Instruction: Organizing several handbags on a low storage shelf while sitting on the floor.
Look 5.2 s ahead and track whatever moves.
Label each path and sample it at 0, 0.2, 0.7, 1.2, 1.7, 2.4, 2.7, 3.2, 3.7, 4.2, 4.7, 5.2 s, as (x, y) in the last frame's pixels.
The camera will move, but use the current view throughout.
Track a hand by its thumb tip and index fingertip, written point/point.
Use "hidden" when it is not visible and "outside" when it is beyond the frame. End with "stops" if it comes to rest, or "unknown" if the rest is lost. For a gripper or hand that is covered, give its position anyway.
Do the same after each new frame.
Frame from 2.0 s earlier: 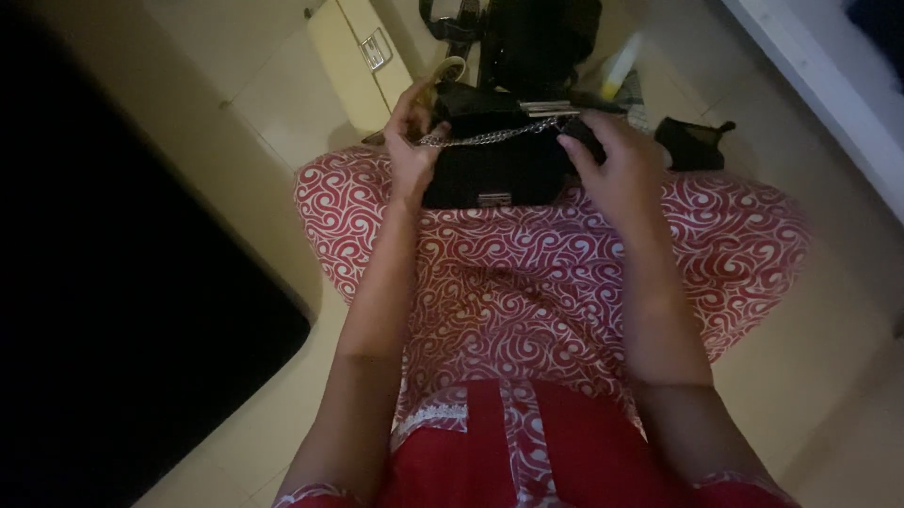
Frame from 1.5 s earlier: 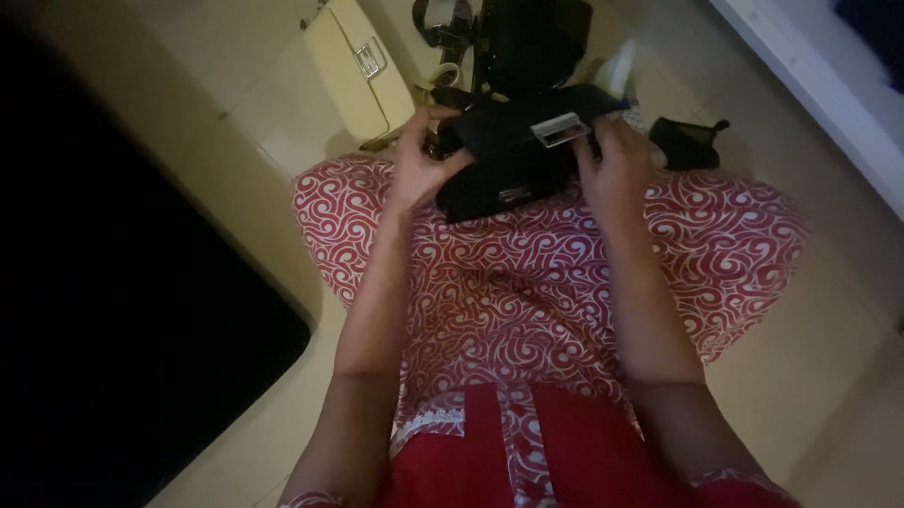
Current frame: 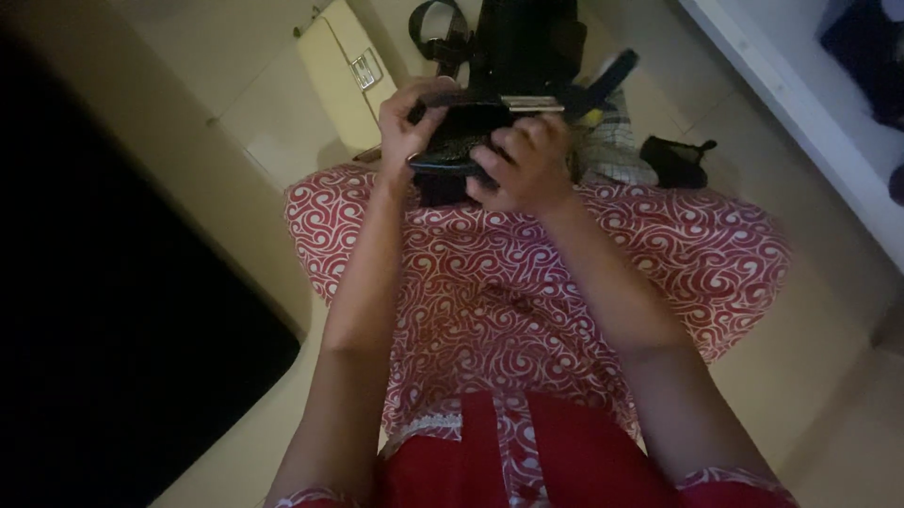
black quilted handbag with metal clasp: (477, 144) (474, 146) (462, 126) (456, 130) (450, 132) (471, 139) (466, 138) (476, 141) (493, 139) (507, 146) (484, 133) (475, 136)
left hand: (445, 107)/(448, 86) (436, 121)/(445, 99) (401, 86)/(399, 90) (397, 89)/(397, 90) (423, 85)/(421, 95) (418, 120)/(437, 88) (410, 125)/(431, 92) (440, 140)/(453, 106) (456, 153)/(463, 102) (431, 145)/(481, 105) (422, 121)/(449, 90) (396, 166)/(396, 85)
right hand: (472, 170)/(484, 151) (458, 172)/(466, 153) (489, 153)/(478, 109) (589, 96)/(578, 52) (478, 143)/(485, 111) (470, 179)/(477, 143) (478, 173)/(484, 139) (477, 149)/(476, 118) (478, 162)/(480, 147) (535, 160)/(547, 137) (560, 148)/(581, 146) (503, 141)/(541, 115)

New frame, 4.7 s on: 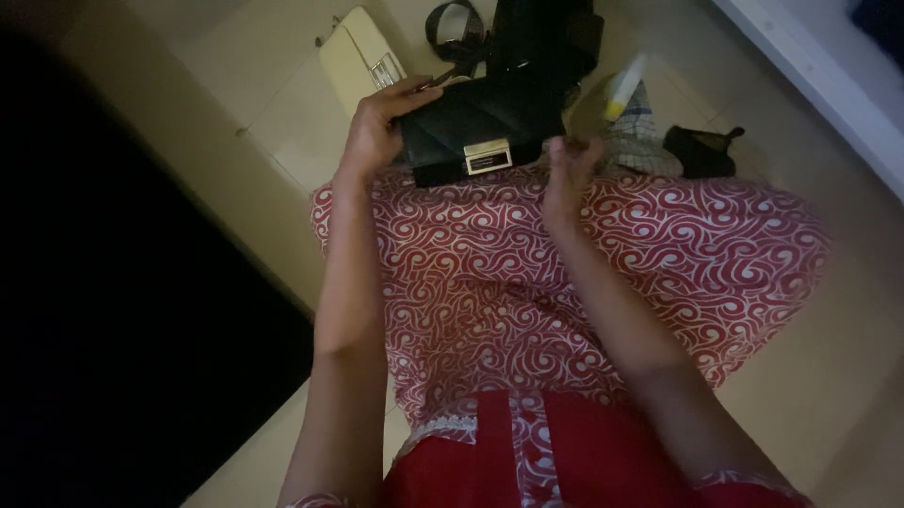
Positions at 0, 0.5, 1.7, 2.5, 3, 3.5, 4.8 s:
black quilted handbag with metal clasp: (480, 127) (472, 131) (447, 73) (434, 81) (461, 86) (456, 88) (353, 109)
left hand: (417, 120)/(440, 87) (394, 165)/(388, 86) (391, 128)/(405, 116) (408, 109)/(419, 83) (450, 112)/(401, 85) (421, 133)/(411, 97) (330, 149)/(332, 120)
right hand: (559, 137)/(583, 134) (501, 135)/(540, 106) (492, 79)/(540, 56) (469, 149)/(468, 54) (519, 100)/(513, 55) (577, 58)/(597, 28) (555, 77)/(569, 50)

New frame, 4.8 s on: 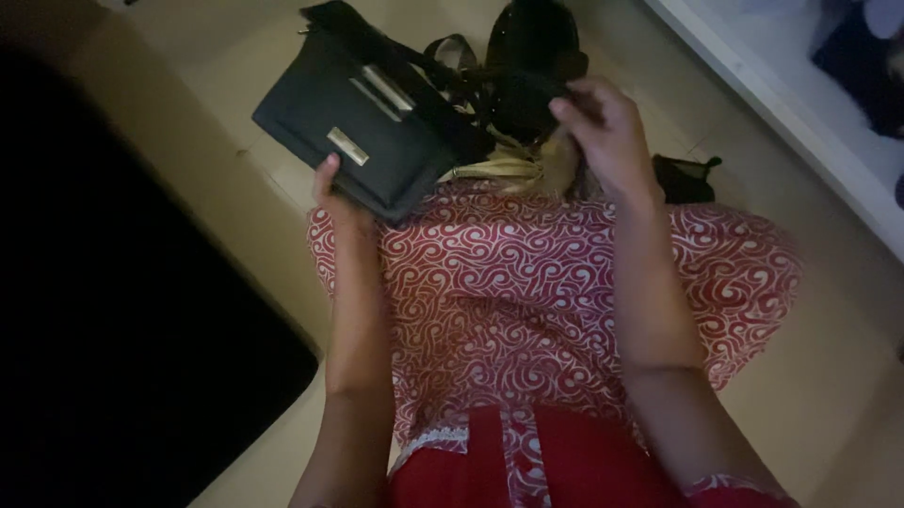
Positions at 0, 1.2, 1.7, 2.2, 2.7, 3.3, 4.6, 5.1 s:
black quilted handbag with metal clasp: (364, 124) (460, 118) (459, 119) (462, 121) (472, 125) (467, 103) (456, 104) (497, 199)
left hand: (338, 160)/(341, 134) (452, 144)/(409, 113) (456, 142)/(405, 112) (467, 150)/(416, 118) (476, 150)/(420, 108) (475, 162)/(389, 137) (485, 176)/(391, 141) (407, 175)/(385, 120)
right hand: (556, 106)/(569, 83) (518, 146)/(503, 111) (501, 178)/(494, 123) (483, 179)/(490, 133) (507, 155)/(488, 147) (492, 158)/(507, 161) (521, 139)/(511, 164) (569, 82)/(566, 72)

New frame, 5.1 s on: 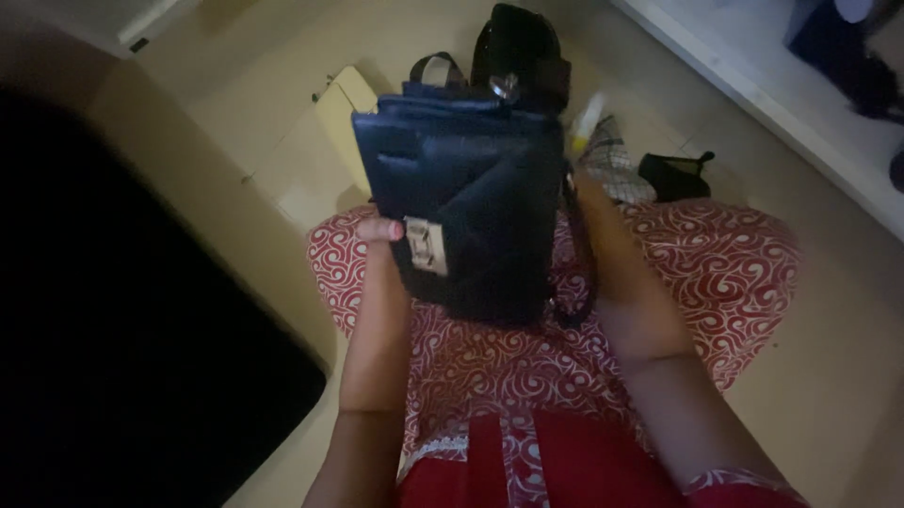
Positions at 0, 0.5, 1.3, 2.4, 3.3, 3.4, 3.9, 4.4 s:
black quilted handbag with metal clasp: (469, 205) (412, 191) (407, 119) (367, 86) (367, 86) (367, 86) hidden hidden
grey-green textured handbag: hidden hidden hidden outside outside outside outside (455, 131)
left hand: (390, 187)/(368, 136) (360, 174)/(367, 134) (359, 129)/(379, 120) (433, 18)/outside outside outside (368, 38)/(423, 37) (424, 156)/(403, 137)
right hand: (541, 87)/(538, 77) (546, 148)/(553, 137) (463, 156)/(467, 120) outside outside outside outside (500, 177)/(521, 75)

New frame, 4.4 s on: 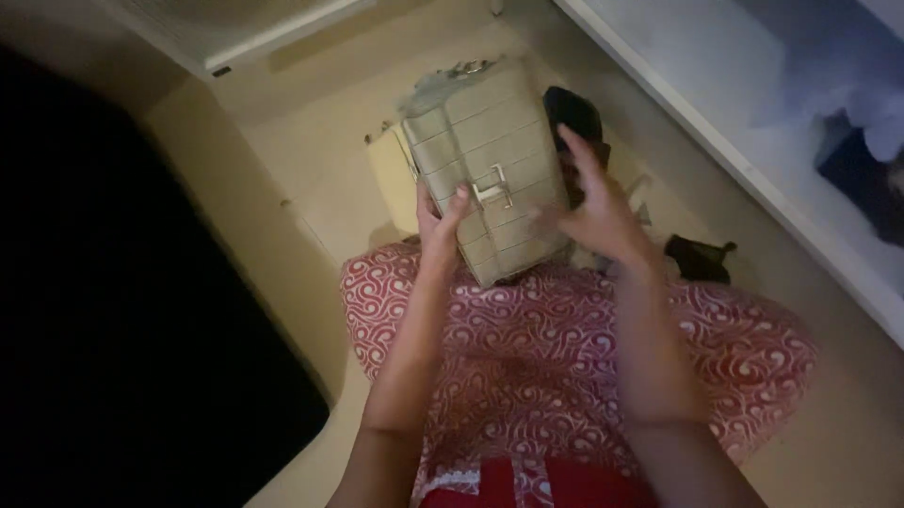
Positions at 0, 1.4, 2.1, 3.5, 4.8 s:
grey-green textured handbag: (490, 169) (488, 193) (471, 208) (475, 214) (467, 217)
left hand: (460, 187)/(441, 168) (435, 178)/(423, 164) (478, 189)/(399, 150) (466, 220)/(437, 188) (452, 233)/(422, 181)
right hand: (527, 215)/(557, 129) (472, 234)/(517, 168) (582, 174)/(570, 175) (479, 194)/(480, 185) (461, 234)/(482, 192)

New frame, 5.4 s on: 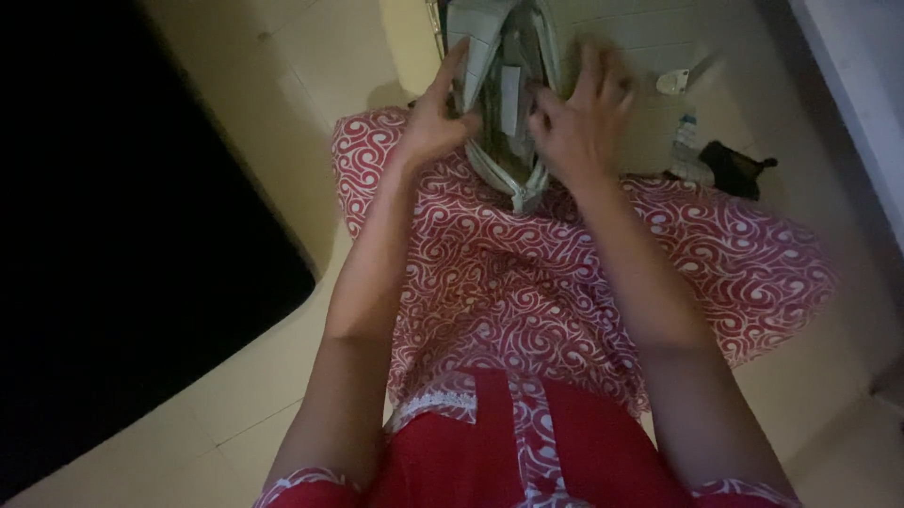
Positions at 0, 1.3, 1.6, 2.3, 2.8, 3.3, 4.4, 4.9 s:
grey-green textured handbag: (520, 99) (601, 119) stops
strips of green sachets: hidden (573, 77) (565, 72) (527, 50) (493, 58) (494, 52) (460, 53) (465, 60)
printed business cards: (510, 99) (610, 93) (596, 94) (581, 93) (566, 93) (587, 76) (572, 68) (574, 68)
left hand: (474, 116)/(463, 37) (543, 135)/(534, 40) (554, 133)/(548, 46) (536, 91)/(547, 60) (538, 112)/(534, 46) (553, 101)/(544, 45) (528, 78)/(516, 39) (528, 80)/(515, 42)
right hand: (534, 116)/(539, 95) (613, 92)/(616, 74) (594, 91)/(609, 85) (592, 104)/(599, 111) (581, 121)/(573, 120) (612, 79)/(619, 63) (612, 85)/(609, 91) (669, 83)/(625, 78)

